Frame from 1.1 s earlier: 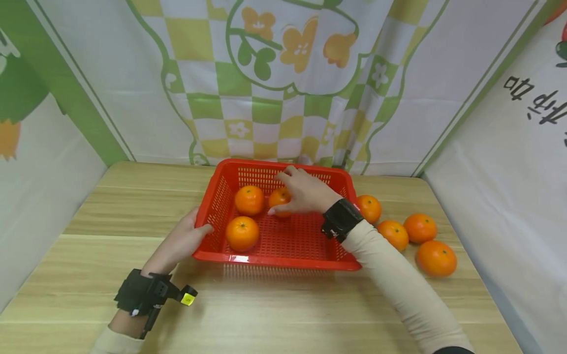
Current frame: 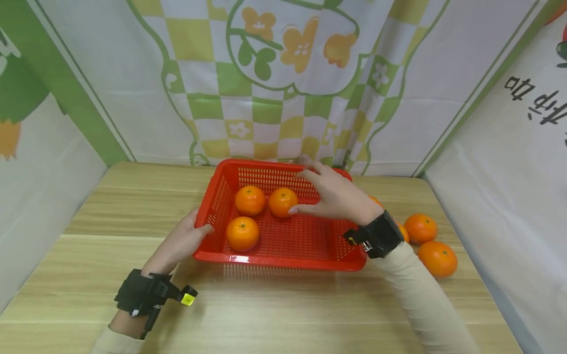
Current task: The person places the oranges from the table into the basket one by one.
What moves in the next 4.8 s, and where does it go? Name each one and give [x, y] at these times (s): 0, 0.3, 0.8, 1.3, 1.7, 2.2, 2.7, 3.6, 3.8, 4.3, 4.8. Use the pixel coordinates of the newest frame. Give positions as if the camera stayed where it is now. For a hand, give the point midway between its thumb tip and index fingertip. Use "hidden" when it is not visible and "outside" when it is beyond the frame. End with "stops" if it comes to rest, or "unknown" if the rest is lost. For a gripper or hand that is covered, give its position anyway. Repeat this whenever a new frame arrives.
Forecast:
orange: [401, 234] [401, 234] [401, 234] [401, 234] [401, 234] [401, 234] [401, 234] [390, 233] stops
right hand: [288, 194] [301, 194] [333, 197] [362, 201] [369, 204] [370, 214] [369, 223] [364, 230] stops

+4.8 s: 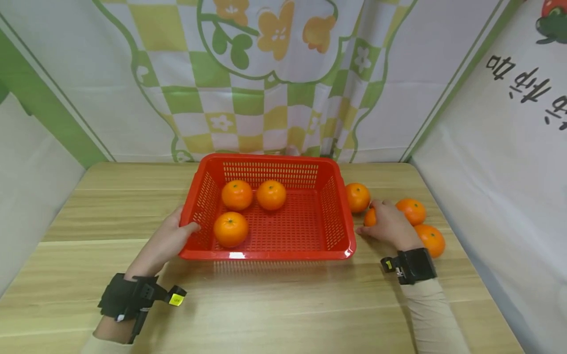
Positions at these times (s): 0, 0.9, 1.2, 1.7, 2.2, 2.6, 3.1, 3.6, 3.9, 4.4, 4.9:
orange: [378, 220] [379, 221] [380, 221] [382, 217] [385, 212] [385, 207] [383, 200] [378, 195] [373, 191] [356, 191] [334, 190]
right hand: [354, 217] [356, 217] [357, 217] [358, 217] [362, 212] [361, 207] [359, 201] [354, 195] [348, 192] [333, 193] [313, 194]

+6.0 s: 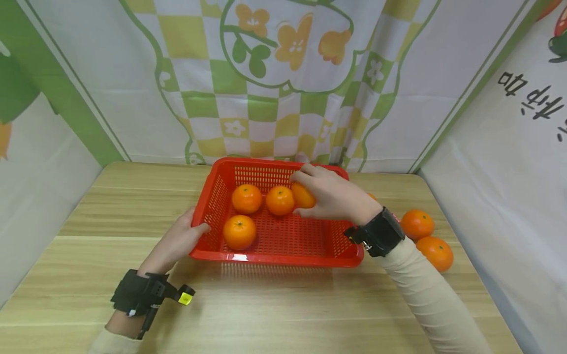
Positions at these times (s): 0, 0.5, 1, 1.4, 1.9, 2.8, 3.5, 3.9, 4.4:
orange: [307, 194] [293, 201] [282, 211] [281, 220] [276, 229] [275, 233] [278, 232] stops
right hand: [286, 197] [273, 205] [265, 217] [264, 226] [260, 238] [258, 241] [259, 241] [256, 236] [259, 232]

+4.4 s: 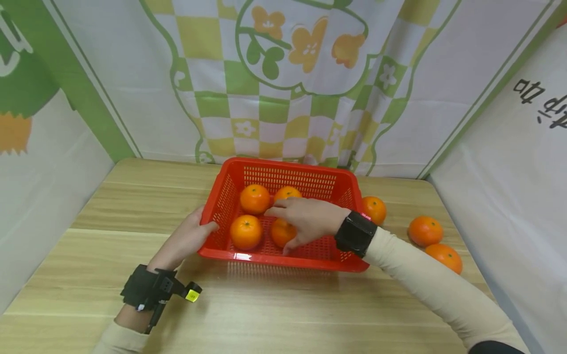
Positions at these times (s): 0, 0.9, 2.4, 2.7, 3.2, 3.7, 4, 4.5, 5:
right hand: [267, 232] [295, 209] [356, 181] [366, 182] [368, 192] [362, 200] [358, 204] [351, 210] [350, 209]

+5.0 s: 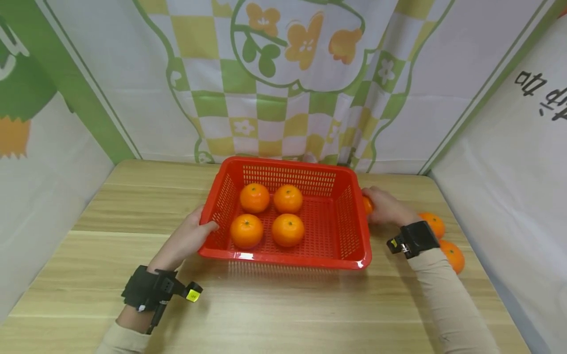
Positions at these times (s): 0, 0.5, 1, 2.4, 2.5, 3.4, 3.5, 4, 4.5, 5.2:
orange: [369, 206] [368, 204] [368, 204] [375, 198] [375, 196] [379, 187] [379, 186] [377, 182] [365, 180] [346, 179]
right hand: [350, 207] [350, 205] [350, 206] [355, 199] [356, 198] [358, 189] [358, 188] [356, 184] [344, 182] [326, 182]

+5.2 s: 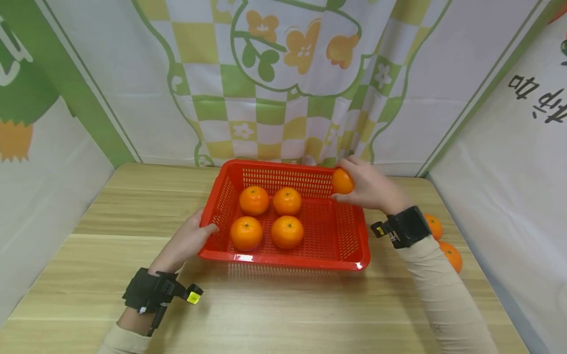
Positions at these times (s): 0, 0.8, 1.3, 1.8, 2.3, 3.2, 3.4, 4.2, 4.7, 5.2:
orange: [345, 181] [329, 183] [319, 185] [316, 191] [312, 199] [314, 205] stops
right hand: [324, 184] [308, 186] [299, 187] [297, 194] [293, 200] [293, 209] [294, 210] [294, 209] [296, 207] [304, 195]

